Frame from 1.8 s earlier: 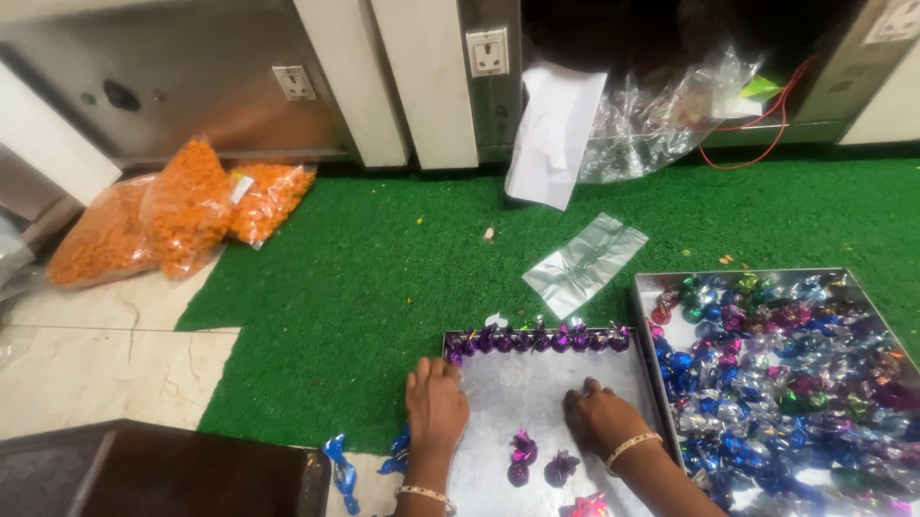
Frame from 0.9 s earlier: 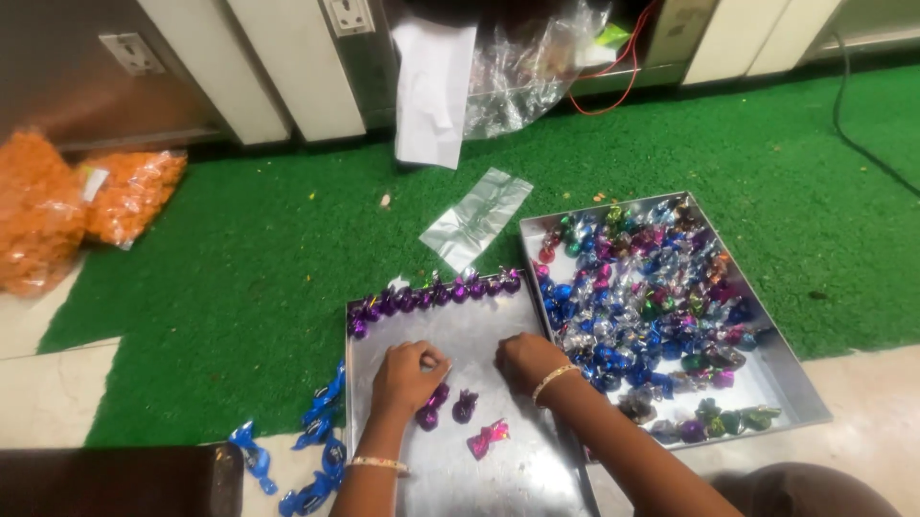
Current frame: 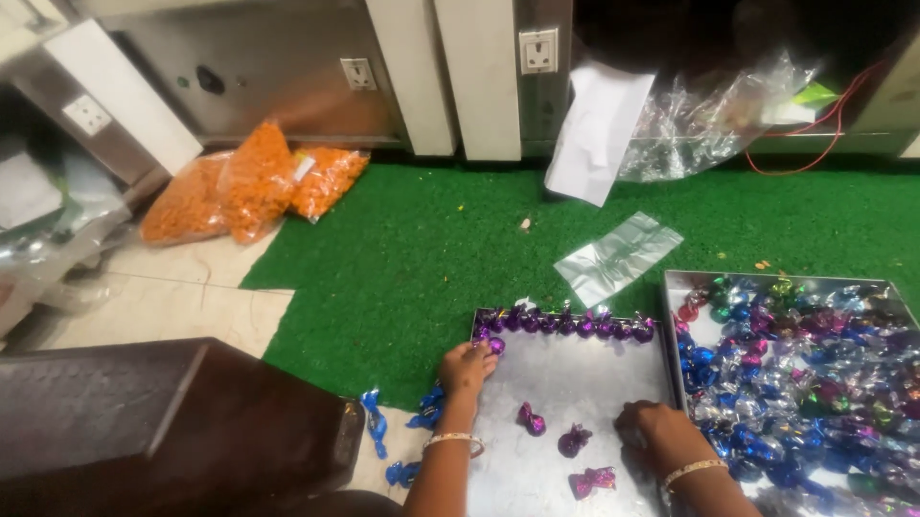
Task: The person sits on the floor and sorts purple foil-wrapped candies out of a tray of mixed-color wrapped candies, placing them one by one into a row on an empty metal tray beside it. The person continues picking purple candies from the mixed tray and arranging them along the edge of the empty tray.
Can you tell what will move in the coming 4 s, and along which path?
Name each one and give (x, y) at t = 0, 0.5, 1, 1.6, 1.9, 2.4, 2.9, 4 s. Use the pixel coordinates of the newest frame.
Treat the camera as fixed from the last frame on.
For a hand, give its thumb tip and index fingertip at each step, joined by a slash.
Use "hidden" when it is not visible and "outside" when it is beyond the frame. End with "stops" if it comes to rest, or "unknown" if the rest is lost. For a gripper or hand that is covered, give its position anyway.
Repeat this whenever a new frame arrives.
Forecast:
purple foil candy: (532, 421) (532, 421) (532, 421) (532, 421) (527, 424) (523, 413) (537, 384) (513, 342)
dark purple foil candy: (574, 441) (574, 441) (574, 441) (574, 441) (568, 446) (536, 419) hidden hidden
left hand: (488, 346)/(488, 345) (472, 345)/(485, 352) (485, 366)/(495, 362) (502, 363)/(505, 365) (514, 419)/(531, 406) (528, 440)/(538, 408) (541, 414)/(525, 373) (522, 379)/(507, 352)
right hand: (634, 446)/(625, 435) (627, 453)/(618, 424) (629, 452)/(622, 425) (615, 458)/(612, 430) (570, 445)/(582, 421) (527, 427)/(525, 414) (539, 411)/(537, 375) (537, 385)/(515, 361)

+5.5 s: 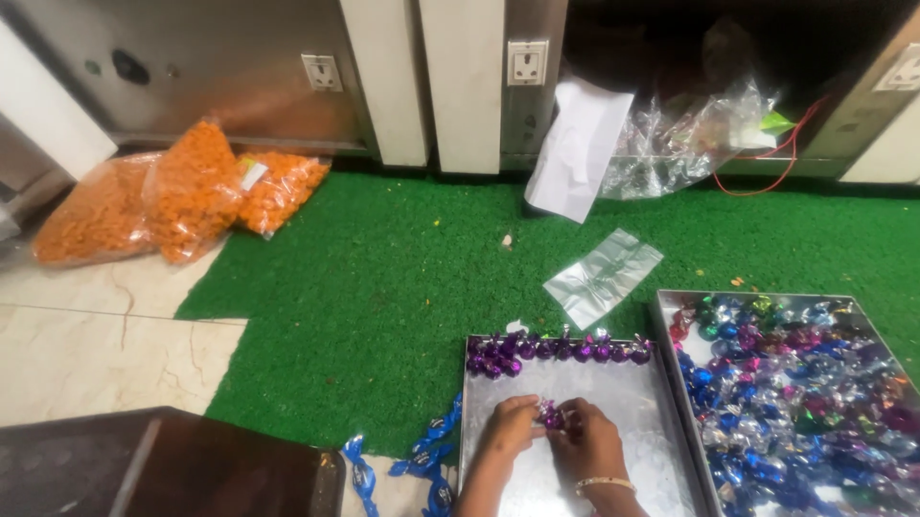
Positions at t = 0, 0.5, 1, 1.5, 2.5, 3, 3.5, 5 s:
dark purple foil candy: (551, 416) (540, 376) (533, 367) stops
pink foil candy: outside outside outside outside (560, 398) (559, 373) (552, 374) (551, 366)
left hand: (532, 409)/(536, 402) (536, 410)/(533, 395) (540, 411)/(534, 395) outside/(598, 482) (555, 423)/(539, 378) (549, 417)/(530, 377) (556, 420)/(534, 379) (740, 399)/(755, 374)
right hand: (552, 433)/(560, 415) (538, 387)/(550, 377) (545, 400)/(559, 385) (588, 422)/(585, 418) (557, 412)/(566, 395) (557, 387)/(564, 366) (558, 395)/(565, 390) (778, 372)/(782, 349)

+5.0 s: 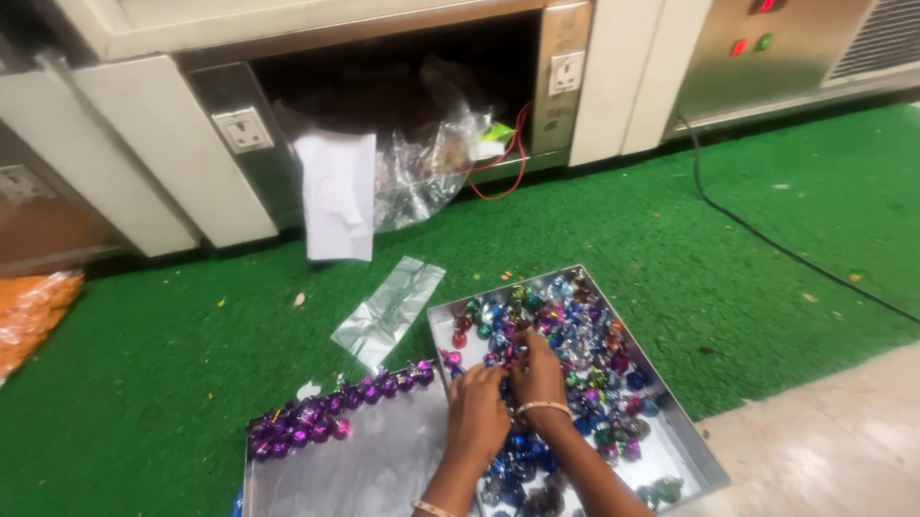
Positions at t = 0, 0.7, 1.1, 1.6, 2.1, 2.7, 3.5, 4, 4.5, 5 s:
purple foil candy: hidden hidden hidden hidden hidden hidden hidden (630, 321) (620, 388) (610, 461)
left hand: (494, 398)/(500, 371) (474, 342)/(484, 324) (508, 336)/(524, 321) (532, 329)/(545, 302) (533, 326)/(546, 313) (533, 331)/(542, 313) (549, 345)/(551, 318) (628, 428)/(633, 419) (628, 446)/(634, 438) (546, 440)/(546, 430)
right hand: (520, 361)/(518, 340) (510, 373)/(510, 366) (560, 358)/(549, 346) (617, 322)/(602, 306) (607, 307)/(595, 302) (593, 288)/(589, 274) (592, 325)/(586, 289) (619, 325)/(617, 299) (654, 407)/(632, 404) (593, 480)/(595, 465)

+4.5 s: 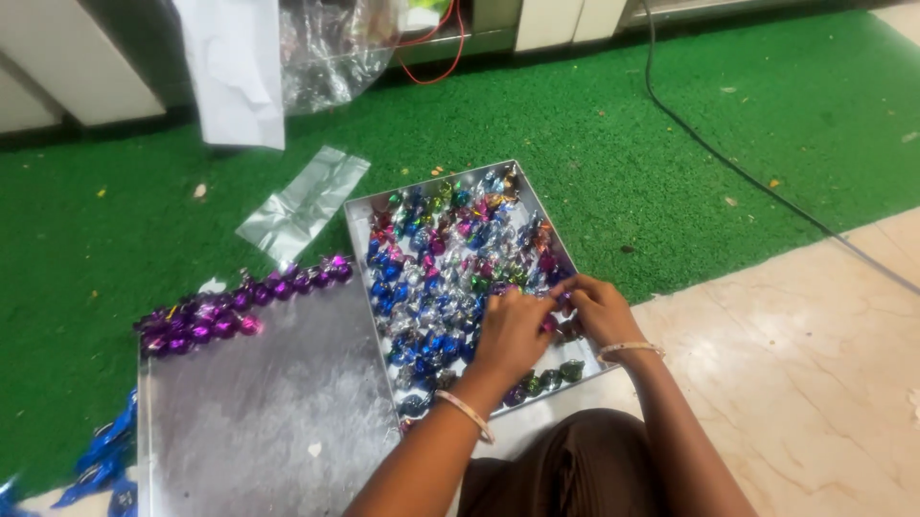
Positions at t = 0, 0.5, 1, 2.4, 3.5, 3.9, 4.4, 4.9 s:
pink foil candy: (250, 325) (250, 325) (250, 325) (250, 325) (233, 332) (226, 335) (272, 333) (286, 338)
purple foil candy: (543, 280) (525, 350) hidden (259, 359) (206, 362) (219, 358) (234, 352) (249, 347)
purple foil candy: hidden (454, 325) hidden hidden (177, 404) (183, 367) (191, 355) (197, 341)
purple foil candy: hidden hidden hidden (238, 364) (213, 383) (204, 391) (206, 386) (195, 389)
left hand: (545, 334)/(552, 327) (466, 331)/(467, 321) (455, 332)/(458, 309) (251, 343)/(275, 343) (226, 380)/(203, 359) (232, 365)/(213, 358) (230, 357)/(210, 351) (230, 360)/(218, 355)
right hand: (574, 298)/(554, 295) (510, 366)/(513, 353) (522, 381)/(515, 378) (285, 352)/(286, 344) (218, 367)/(207, 343) (220, 332)/(206, 325) (262, 345)/(257, 331) (270, 359)/(254, 318)

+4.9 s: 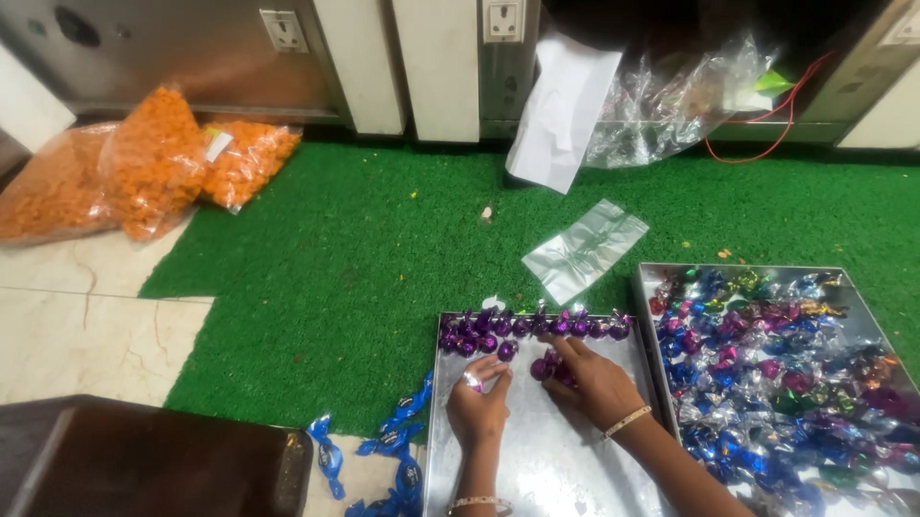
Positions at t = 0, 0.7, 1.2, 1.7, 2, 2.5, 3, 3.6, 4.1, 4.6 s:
pink foil candy: (558, 369) (555, 361) (549, 363) (546, 354) (544, 343) stops
purple foil candy: (540, 369) (530, 353) (525, 344) stops
purple foil candy: hidden hidden (565, 380) (575, 376) (590, 385) (589, 382) (572, 352) (568, 343) stops
purple foil candy: (473, 383) (480, 380) (481, 383) (482, 386) (478, 391) (501, 395) (524, 399) (559, 379) (602, 358) (585, 348)
left hand: (509, 371)/(495, 361) (516, 388)/(513, 362) (514, 400)/(515, 365) (525, 402)/(522, 373) (509, 385)/(517, 376) (518, 432)/(539, 372) (533, 416)/(517, 380) (549, 399)/(543, 375) (584, 432)/(587, 384) (584, 431)/(582, 373)
right hand: (545, 385)/(538, 341) (536, 368)/(546, 350) (546, 383)/(558, 353) (554, 369)/(564, 366) (558, 383)/(580, 351) (572, 397)/(594, 379) (580, 384)/(580, 365) (582, 402)/(582, 377) (596, 371)/(610, 361) (589, 361)/(595, 350)

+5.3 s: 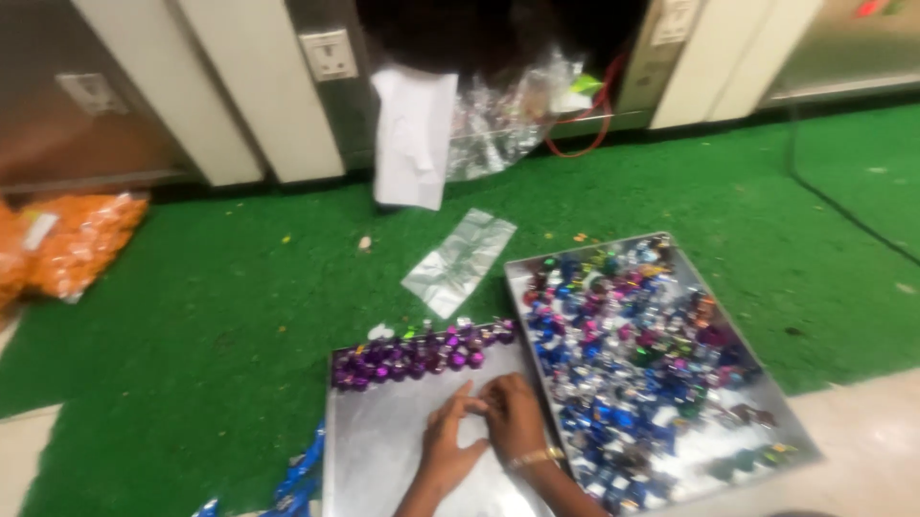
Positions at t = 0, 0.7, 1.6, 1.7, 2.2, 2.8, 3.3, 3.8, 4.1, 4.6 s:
magenta foil candy: hidden hidden hidden hidden (601, 314) (520, 322) (503, 334) (506, 372) (507, 357) (494, 356)
pink foil candy: hidden hidden hidden hidden (600, 321) (575, 314) (571, 312) (566, 310) (527, 353) (494, 367)
magenta foil candy: hidden hidden (591, 336) (593, 333) hidden hidden hidden (586, 318) (552, 360) (515, 362)
left hand: (484, 443)/(479, 400) (592, 385)/(599, 373) (536, 328)/(537, 310) (538, 330)/(539, 312) (565, 320)/(567, 313) (501, 311)/(507, 310) (502, 344)/(508, 327) (497, 374)/(497, 361) (500, 361)/(491, 328) (510, 400)/(503, 395)
right hand: (493, 399)/(494, 391) (641, 341)/(636, 333) (583, 344)/(589, 326) (585, 342)/(593, 328) (613, 313)/(601, 301) (564, 317)/(555, 306) (559, 326)/(544, 312) (562, 315)/(577, 290) (527, 365)/(531, 338) (511, 369)/(517, 338)

